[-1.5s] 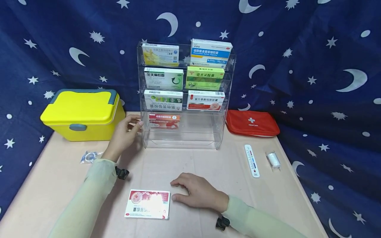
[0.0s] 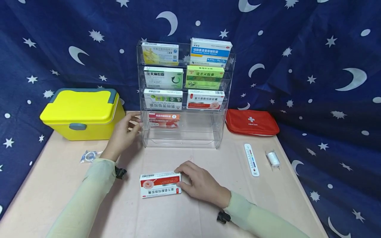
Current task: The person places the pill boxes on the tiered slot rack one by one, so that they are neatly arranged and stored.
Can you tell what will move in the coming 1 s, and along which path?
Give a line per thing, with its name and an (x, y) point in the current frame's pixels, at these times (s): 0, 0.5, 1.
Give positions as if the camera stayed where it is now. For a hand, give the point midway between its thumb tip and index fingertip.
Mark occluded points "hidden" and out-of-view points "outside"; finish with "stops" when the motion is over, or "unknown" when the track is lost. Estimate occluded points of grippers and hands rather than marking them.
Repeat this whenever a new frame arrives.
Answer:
red and white pill box: (161, 184) (170, 168) (203, 110)
right hand: (179, 180) (190, 163) (222, 109)

